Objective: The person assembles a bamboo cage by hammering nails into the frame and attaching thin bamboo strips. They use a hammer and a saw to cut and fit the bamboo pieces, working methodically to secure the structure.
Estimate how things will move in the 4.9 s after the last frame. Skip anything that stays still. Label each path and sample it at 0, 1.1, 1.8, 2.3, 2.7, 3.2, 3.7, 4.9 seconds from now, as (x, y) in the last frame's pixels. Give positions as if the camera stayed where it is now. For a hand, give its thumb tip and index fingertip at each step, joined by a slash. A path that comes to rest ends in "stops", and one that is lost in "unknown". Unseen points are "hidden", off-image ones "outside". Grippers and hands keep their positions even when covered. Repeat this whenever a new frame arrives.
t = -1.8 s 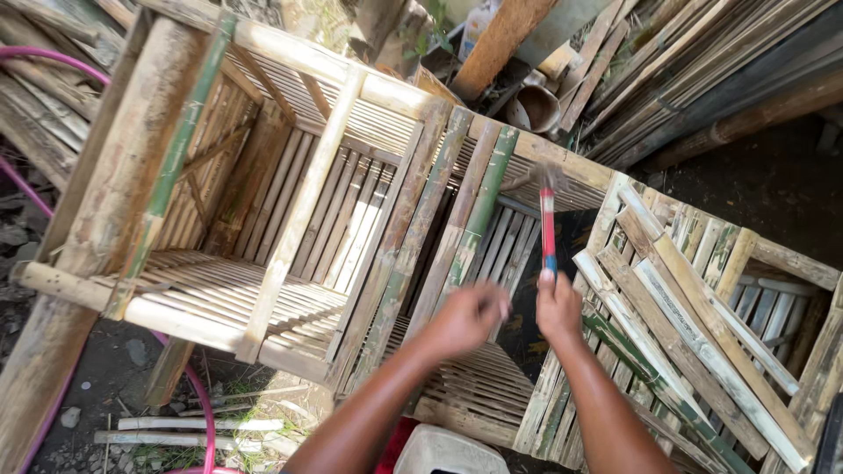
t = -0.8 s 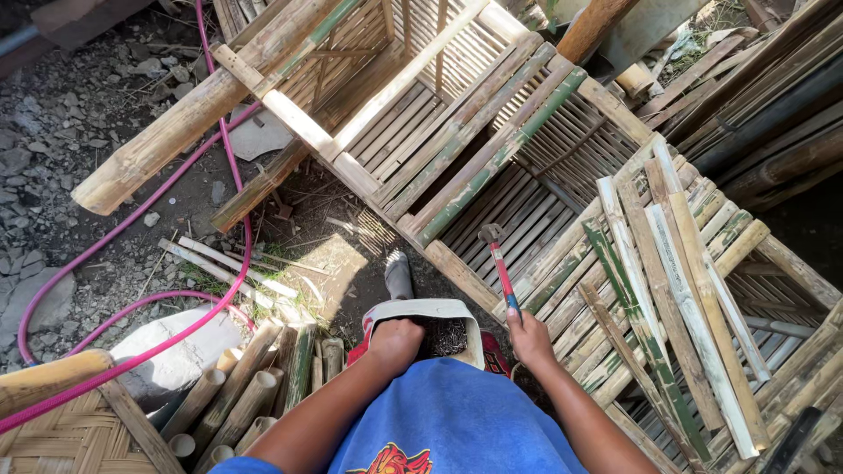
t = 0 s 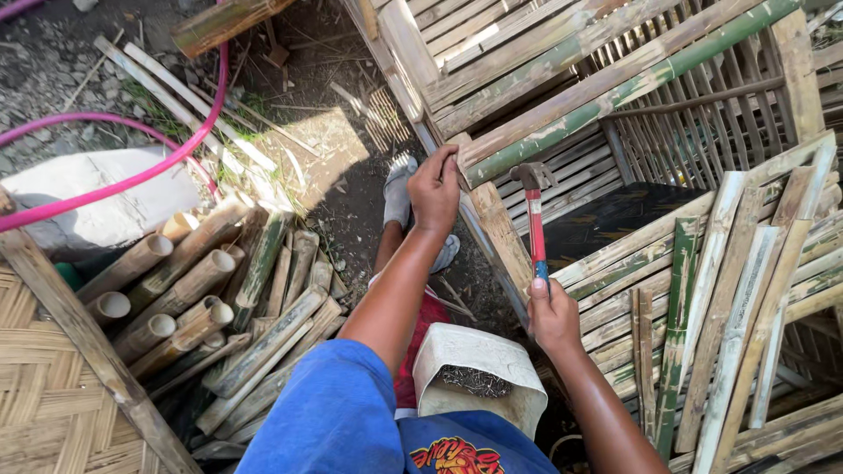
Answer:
red-handled claw hammer: (536, 230) (515, 212) (537, 211) (519, 198) (597, 299) (621, 341) (608, 357) (621, 343)
thin brown bamboo strip: (643, 362) (643, 362) (643, 362) (643, 362) (643, 362) (673, 385) (657, 105) (625, 63)
left hand: (455, 159)/(455, 146) (465, 170)/(448, 155) (465, 167)/(450, 153) (449, 177)/(446, 157) (623, 249)/(645, 239) (639, 292)/(647, 289) (496, 213)/(509, 183) (481, 158)/(488, 140)
right hand: (536, 278)/(529, 296) (517, 256)/(520, 276) (528, 257)/(524, 262) (524, 241)/(528, 249) (588, 340)/(600, 342) (601, 393)/(613, 390) (605, 334)/(611, 327) (538, 302)/(543, 296)

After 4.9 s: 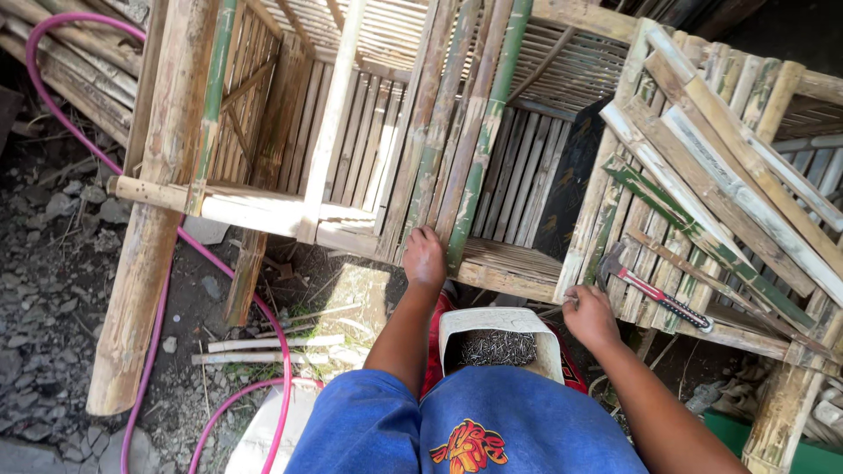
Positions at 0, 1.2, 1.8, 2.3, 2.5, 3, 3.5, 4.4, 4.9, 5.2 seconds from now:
thin brown bamboo strip: (458, 118) (789, 141) outside outside outside outside outside outside outside outside
left hand: (430, 244)/(425, 231) (608, 293)/(605, 277) outside outside outside outside outside outside outside outside
right hand: (569, 300)/(571, 291) (743, 353)/(748, 350) (825, 340)/outside outside/(834, 446) outside outside outside outside outside outside

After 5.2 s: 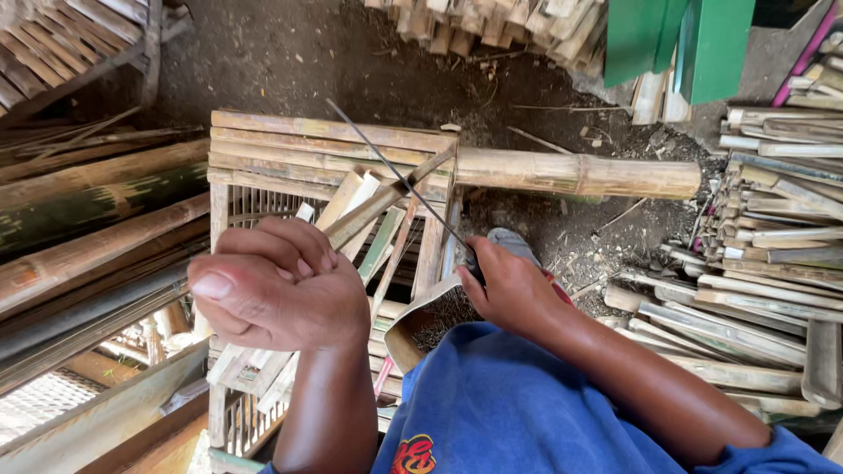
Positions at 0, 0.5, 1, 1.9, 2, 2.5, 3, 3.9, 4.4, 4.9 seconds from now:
black-handled machete: (411, 191) (412, 197) (419, 227) (460, 200) (460, 203) (470, 230) (477, 203) (457, 249) (407, 218) (461, 260)
thin brown bamboo strip: (356, 221) (363, 222) (354, 222) (312, 227) (317, 228) (327, 225) (314, 221) (343, 214) (340, 213) (336, 222)
left hand: (219, 285)/(269, 285) (214, 295)/(260, 303) (214, 298)/(266, 304) (110, 309)/(192, 309) (120, 303)/(199, 305) (128, 301)/(203, 308) (125, 301)/(200, 306) (250, 306)/(269, 269) (242, 310)/(261, 276) (254, 308)/(270, 277)
right hand: (461, 278)/(472, 250) (452, 276)/(464, 254) (463, 270)/(469, 245) (486, 251)/(500, 243) (485, 250)/(496, 239) (497, 260)/(505, 247) (508, 259)/(520, 246) (480, 286)/(484, 260) (471, 301)/(475, 269) (470, 281)/(480, 258)

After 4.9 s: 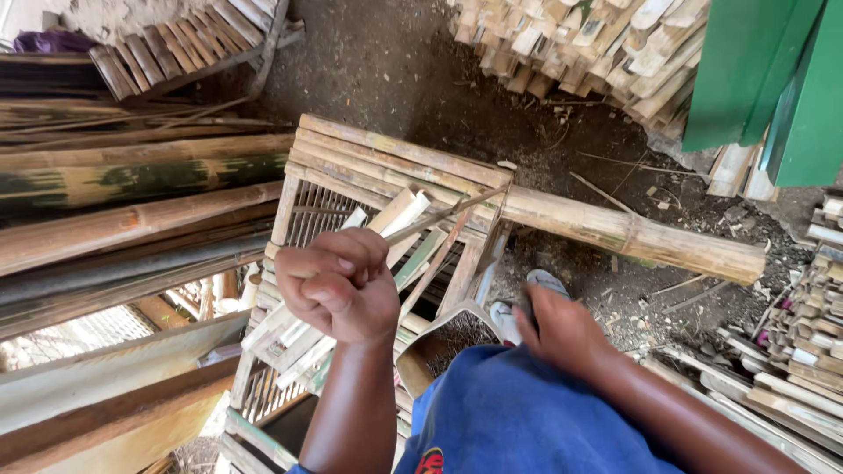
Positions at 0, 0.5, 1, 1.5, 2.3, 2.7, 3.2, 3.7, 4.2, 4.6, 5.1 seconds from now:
black-handled machete: (507, 287) (475, 257) (519, 243) (540, 238) (475, 289) (502, 250) (517, 223) (535, 231) (583, 226) (634, 229) (580, 217)
thin brown bamboo strip: (395, 237) (376, 238) (362, 245) (359, 240) (359, 243) (351, 239) (341, 221) (360, 210) (438, 232) (419, 21) (433, 90)
left hand: (320, 298)/(335, 275) (270, 298)/(297, 273) (259, 300)/(284, 275) (250, 287)/(277, 267) (271, 288)/(281, 271) (247, 268)/(265, 260) (201, 228)/(237, 233) (208, 212)/(249, 186) (444, 166)/(451, 177) (504, 81)/(514, 73) (441, 78)/(442, 74)
right hand: (514, 309)/(528, 288) (506, 316)/(513, 289) (528, 279)/(542, 270) (561, 282)/(576, 275) (485, 317)/(496, 291) (514, 285)/(525, 270) (544, 274)/(557, 265) (549, 274)/(564, 269) (577, 280)/(593, 279) (609, 290)/(636, 284) (582, 290)/(607, 273)

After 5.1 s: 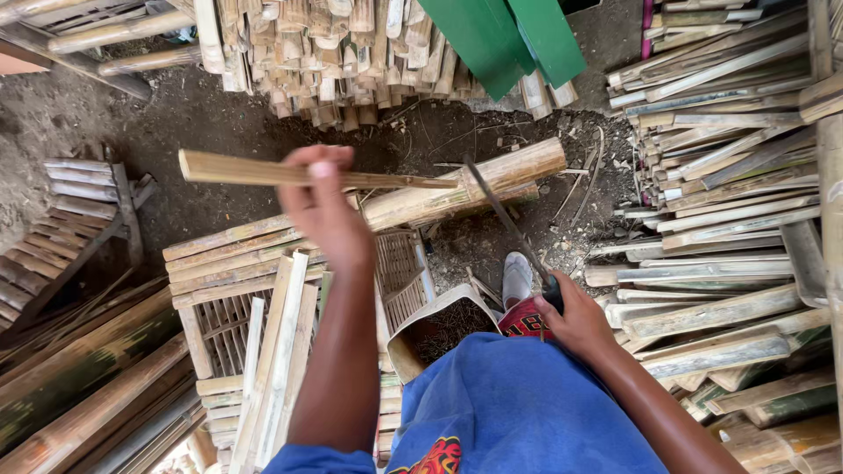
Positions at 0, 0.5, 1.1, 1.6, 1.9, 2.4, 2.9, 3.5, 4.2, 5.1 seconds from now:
black-handled machete: (511, 230) (451, 214) (405, 197) (417, 207) (373, 199) (393, 201) (445, 195) (454, 209) (410, 201) (410, 216)
thin brown bamboo strip: (323, 176) (316, 226) (318, 220) (321, 217) (322, 225) (319, 231) (314, 225) (321, 210) (313, 211) (309, 211)
left hand: (326, 164)/(326, 160) (222, 227)/(270, 239) (279, 206)/(313, 222) (282, 207)/(312, 223) (271, 210)/(305, 228) (272, 218)/(304, 235) (272, 208)/(302, 229) (277, 204)/(301, 214) (288, 225)/(314, 224) (260, 227)/(296, 224)
right hand: (538, 297)/(554, 272) (473, 272)/(485, 249) (441, 283)/(453, 255) (436, 249)/(450, 226) (439, 263)/(447, 233) (443, 239)/(454, 227) (463, 249)/(478, 238) (481, 269)/(496, 257) (441, 260)/(450, 238) (450, 261)/(456, 236)

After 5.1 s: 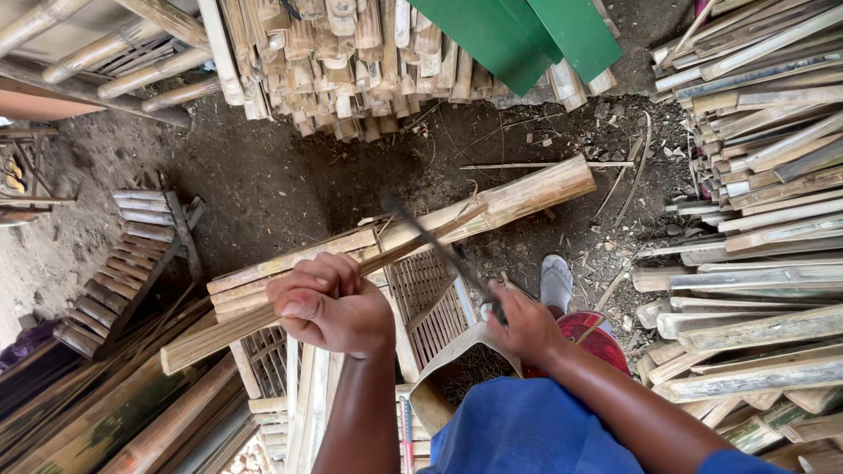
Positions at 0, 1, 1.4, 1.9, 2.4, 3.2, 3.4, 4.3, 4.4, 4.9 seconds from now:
red-handled claw hammer: (407, 435) (407, 435) (407, 435) (407, 435) (407, 435) (407, 435) (407, 435) outside outside outside
black-handled machete: (445, 253) (422, 288) (482, 284) (506, 235) (532, 234) (410, 275) (420, 294) (409, 335) stops
thin brown bamboo strip: (336, 280) (329, 287) (326, 278) (319, 261) (350, 248) (338, 440) (403, 472) outside outside outside
left hand: (283, 304)/(323, 292) (310, 275)/(334, 292) (306, 267)/(329, 286) (302, 246)/(322, 269) (418, 219)/(416, 215) (351, 433)/(345, 427) outside/(419, 471) outside outside outside
right hand: (487, 304)/(493, 276) (484, 355)/(484, 315) (491, 318)/(499, 291) (533, 295)/(545, 284) (553, 289)/(568, 278) (471, 271)/(455, 242) (480, 282)/(456, 258) (523, 400)/(505, 392) (541, 397)/(524, 384) outside

